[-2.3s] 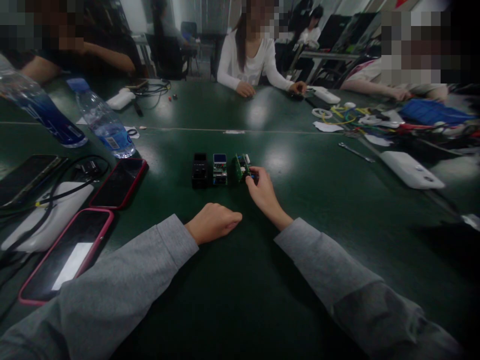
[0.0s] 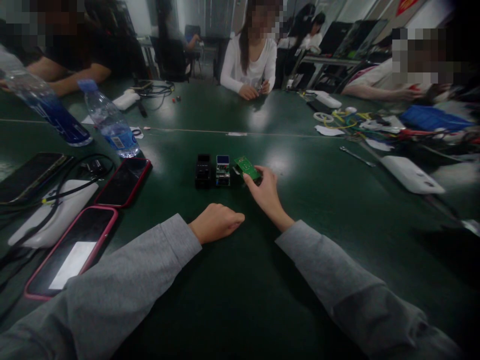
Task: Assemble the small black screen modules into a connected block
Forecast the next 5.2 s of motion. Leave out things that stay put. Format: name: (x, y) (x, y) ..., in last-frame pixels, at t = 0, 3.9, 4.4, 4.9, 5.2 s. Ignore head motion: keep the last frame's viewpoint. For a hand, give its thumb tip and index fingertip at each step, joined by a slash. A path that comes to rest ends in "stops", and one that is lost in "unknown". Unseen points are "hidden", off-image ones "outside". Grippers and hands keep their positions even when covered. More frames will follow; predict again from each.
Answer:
blue screen module on green circuit board: (247, 169) hidden hidden (412, 221) (303, 198)

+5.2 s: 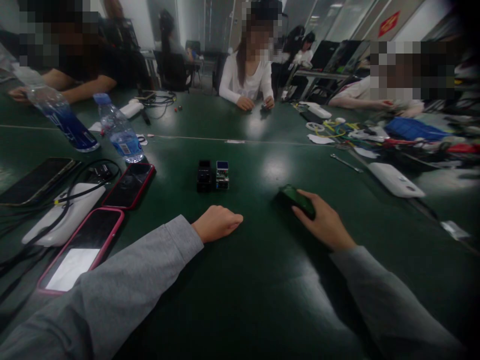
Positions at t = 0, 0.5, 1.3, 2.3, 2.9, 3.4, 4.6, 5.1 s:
blue screen module on green circuit board: (297, 201) (244, 216) (234, 235) (230, 242) stops
blue screen module on green circuit board: (222, 175) (222, 175) (222, 175) (223, 174) (225, 174) (226, 175) (230, 176) (252, 183)
left hand: (236, 221)/(231, 228) (236, 203)/(218, 219) (234, 213)/(222, 215) (236, 216)/(228, 223) stops
right hand: (294, 209)/(298, 192) (240, 224)/(236, 207) (247, 215)/(237, 217) (222, 195)/(218, 179) (226, 190)/(222, 180) (226, 190)/(223, 181) (226, 191)/(226, 182) (254, 191)/(259, 191)

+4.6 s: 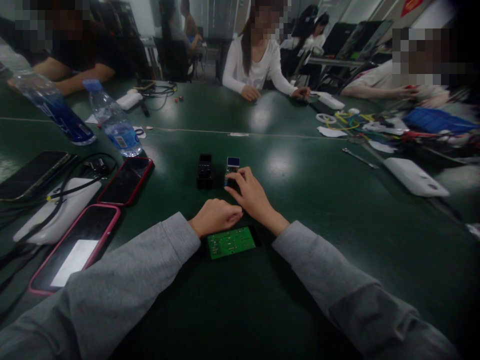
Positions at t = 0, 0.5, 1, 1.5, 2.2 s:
blue screen module on green circuit board: (233, 171) (256, 179) (330, 209) outside hidden
black cased screen module: (204, 171) (204, 171) (204, 171) (204, 171) (219, 176)
right hand: (228, 187)/(228, 178) (258, 187)/(264, 187) unknown

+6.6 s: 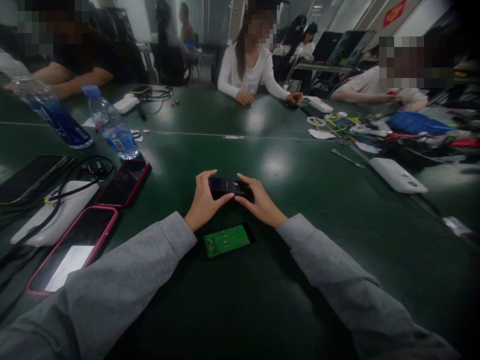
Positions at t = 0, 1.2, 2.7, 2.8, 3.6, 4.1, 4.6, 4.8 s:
left hand: (231, 194)/(216, 171) (228, 194)/(222, 177) (228, 189)/(221, 175) (227, 188)/(220, 175) (226, 186)/(220, 177) (228, 189)/(223, 177) stops
right hand: (236, 198)/(237, 175) (240, 193)/(239, 181) (241, 197)/(242, 182) (242, 194)/(242, 181) (246, 189)/(242, 180) (250, 184)/(247, 177) (254, 181)/(250, 175) (254, 181)/(251, 176)

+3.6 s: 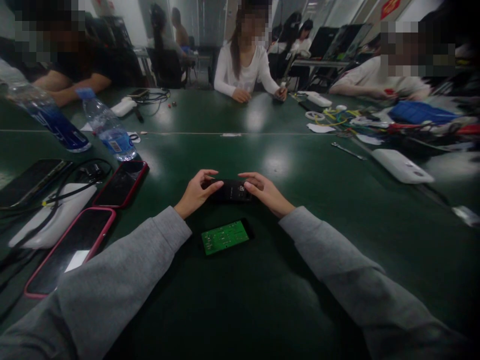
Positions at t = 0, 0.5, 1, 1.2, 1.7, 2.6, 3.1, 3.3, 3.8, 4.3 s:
left hand: (223, 182)/(217, 174) (225, 185)/(220, 174) (225, 183)/(221, 174) (226, 185)/(221, 175) (228, 198)/(225, 178) (223, 198)/(220, 177) (228, 196)/(222, 177) (225, 188)/(222, 174) (220, 181)/(222, 175) (221, 183)/(222, 174)
right hand: (243, 184)/(239, 176) (247, 179)/(245, 173) (251, 176)/(247, 171) (251, 176)/(248, 172) (249, 180)/(248, 172) (242, 194)/(242, 177) (241, 194)/(243, 184) (241, 194)/(243, 184) (240, 195)/(242, 173) (239, 196)/(240, 177)

